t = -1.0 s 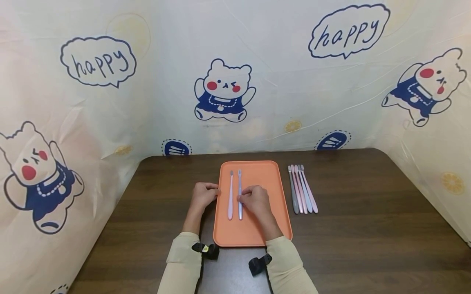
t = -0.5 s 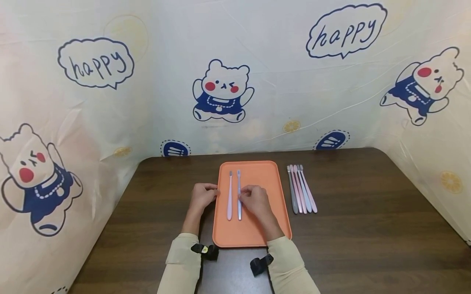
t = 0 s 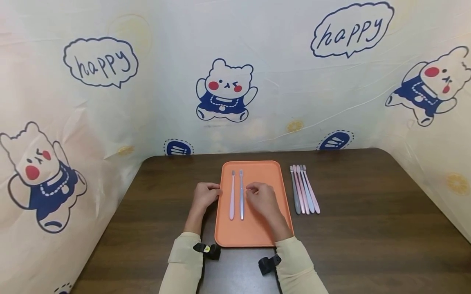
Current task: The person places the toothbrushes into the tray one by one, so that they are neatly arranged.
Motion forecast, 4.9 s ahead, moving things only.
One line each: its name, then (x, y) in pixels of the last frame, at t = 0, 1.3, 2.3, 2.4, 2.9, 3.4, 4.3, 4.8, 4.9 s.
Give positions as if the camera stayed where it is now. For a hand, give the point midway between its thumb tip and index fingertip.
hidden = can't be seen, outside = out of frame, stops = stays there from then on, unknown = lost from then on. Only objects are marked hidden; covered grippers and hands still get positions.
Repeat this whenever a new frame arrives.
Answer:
right hand: (240, 190) (252, 184) (265, 181) (267, 181) (273, 180) (279, 180) (296, 181) (303, 184) (305, 185)

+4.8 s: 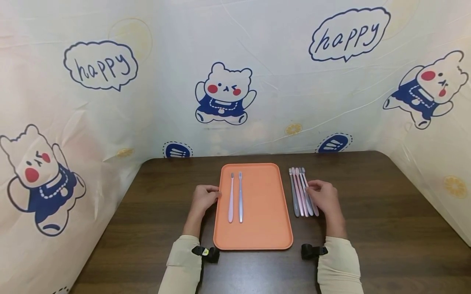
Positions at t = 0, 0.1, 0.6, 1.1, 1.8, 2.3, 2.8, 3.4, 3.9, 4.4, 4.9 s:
right hand: (302, 186) (304, 187) (308, 195) (309, 197) (307, 198) (306, 199) (308, 198) (307, 196) (305, 190) (300, 189) (297, 189)

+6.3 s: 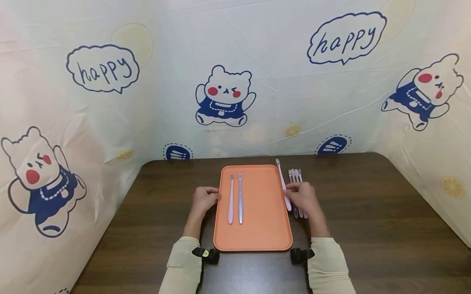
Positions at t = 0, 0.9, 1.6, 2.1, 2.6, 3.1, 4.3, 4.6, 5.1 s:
pale pink toothbrush: (283, 185) (276, 185) (271, 186) (269, 187) (267, 188) (263, 190) (256, 194) (254, 196) (250, 199)
right hand: (279, 191) (273, 190) (267, 191) (265, 192) (263, 193) (259, 195) (251, 198) (248, 200) (244, 204)

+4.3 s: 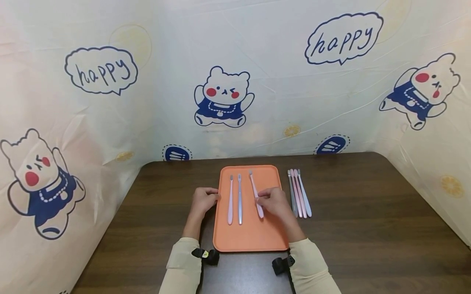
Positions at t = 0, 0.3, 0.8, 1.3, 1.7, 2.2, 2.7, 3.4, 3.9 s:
right hand: (250, 198) (248, 201) (243, 204) (241, 204) (241, 204) (243, 204) (244, 203) (249, 198) (258, 195)

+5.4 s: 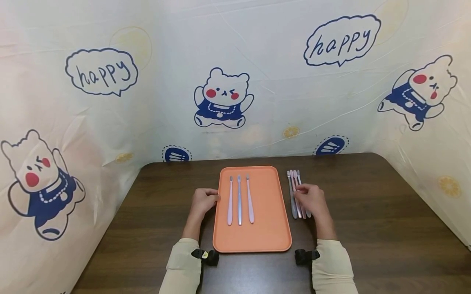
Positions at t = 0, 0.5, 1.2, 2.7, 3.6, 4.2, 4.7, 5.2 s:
light blue toothbrush: (300, 179) (300, 179) (300, 179) (309, 194) (310, 194) (308, 190) (306, 187) (301, 187)
right hand: (290, 192) (298, 193) (300, 197) (300, 199) (302, 199) (299, 194) (297, 191) (291, 191)

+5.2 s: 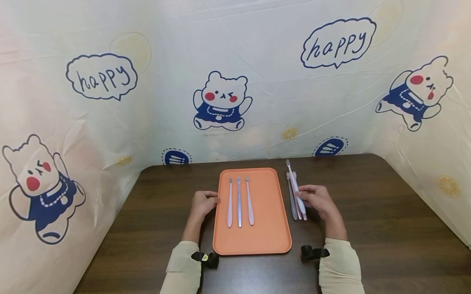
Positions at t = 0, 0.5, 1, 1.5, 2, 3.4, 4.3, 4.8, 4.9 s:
light blue toothbrush: (296, 187) (291, 188) (285, 190) (281, 189) (275, 190) (264, 195) (262, 197) stops
right hand: (291, 192) (286, 193) (279, 195) (276, 194) (271, 194) (259, 198) (256, 200) stops

